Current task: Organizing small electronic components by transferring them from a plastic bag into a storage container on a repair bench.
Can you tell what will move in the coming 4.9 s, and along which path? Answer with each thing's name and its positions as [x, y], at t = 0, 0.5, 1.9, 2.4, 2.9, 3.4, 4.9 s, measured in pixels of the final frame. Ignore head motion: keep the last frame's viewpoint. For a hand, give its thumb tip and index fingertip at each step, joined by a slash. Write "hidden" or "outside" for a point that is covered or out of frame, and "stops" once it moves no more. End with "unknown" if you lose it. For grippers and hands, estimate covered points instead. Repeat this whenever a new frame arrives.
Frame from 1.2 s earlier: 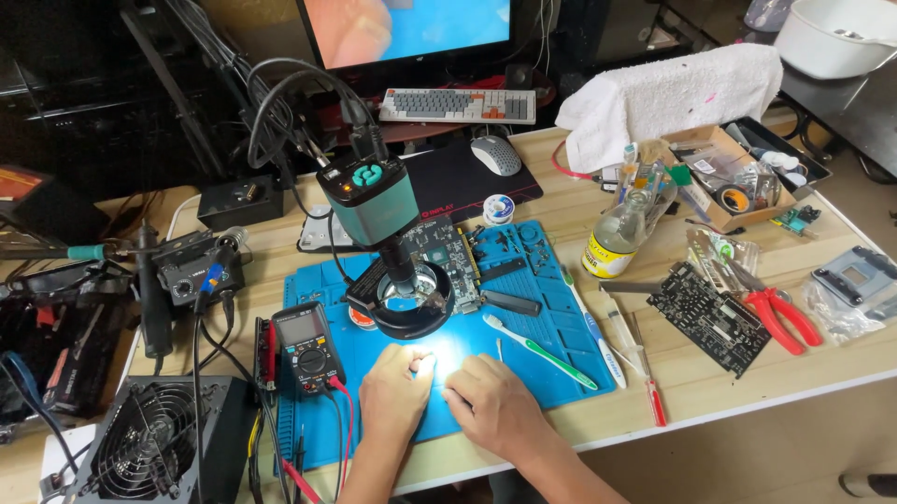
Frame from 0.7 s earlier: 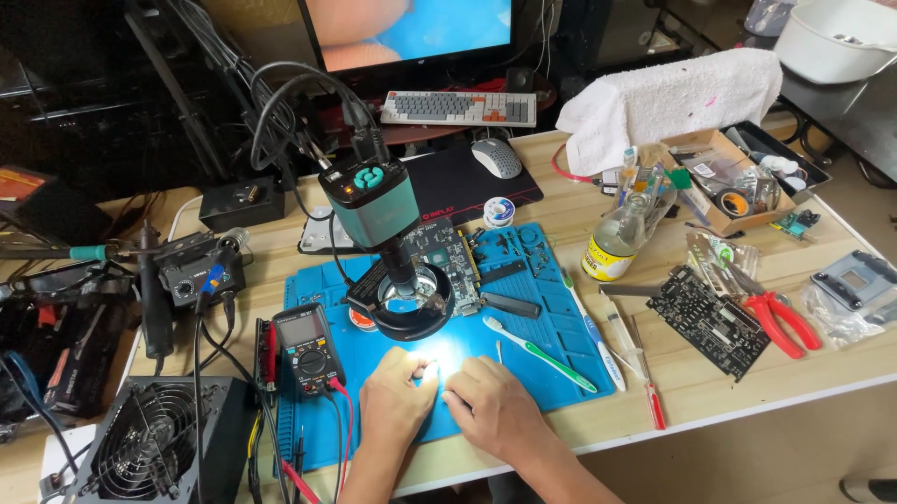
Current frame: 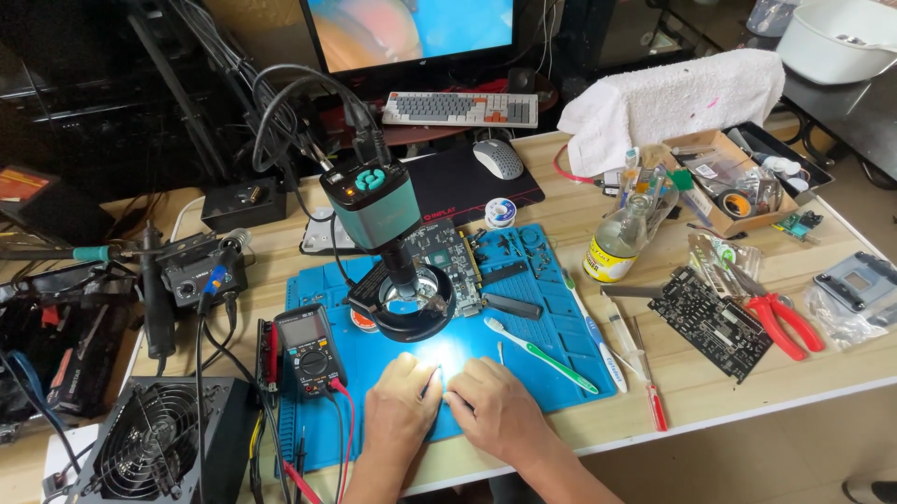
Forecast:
left hand: [435, 372]/[429, 384] [435, 372]/[426, 387] [435, 372]/[428, 386] [435, 372]/[425, 390] [437, 373]/[428, 387] [436, 372]/[427, 388] [437, 360]/[434, 360]

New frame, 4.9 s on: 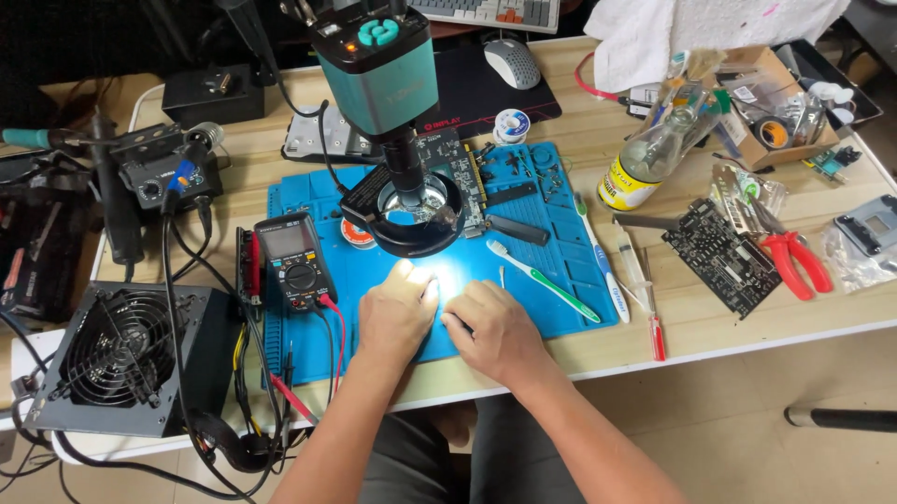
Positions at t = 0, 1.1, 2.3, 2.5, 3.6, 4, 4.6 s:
right hand: [447, 311]/[454, 320] [448, 310]/[454, 318] [448, 312]/[457, 323] [448, 315]/[460, 323] [452, 309]/[465, 323] [462, 459]/[463, 448] [519, 479]/[520, 478]

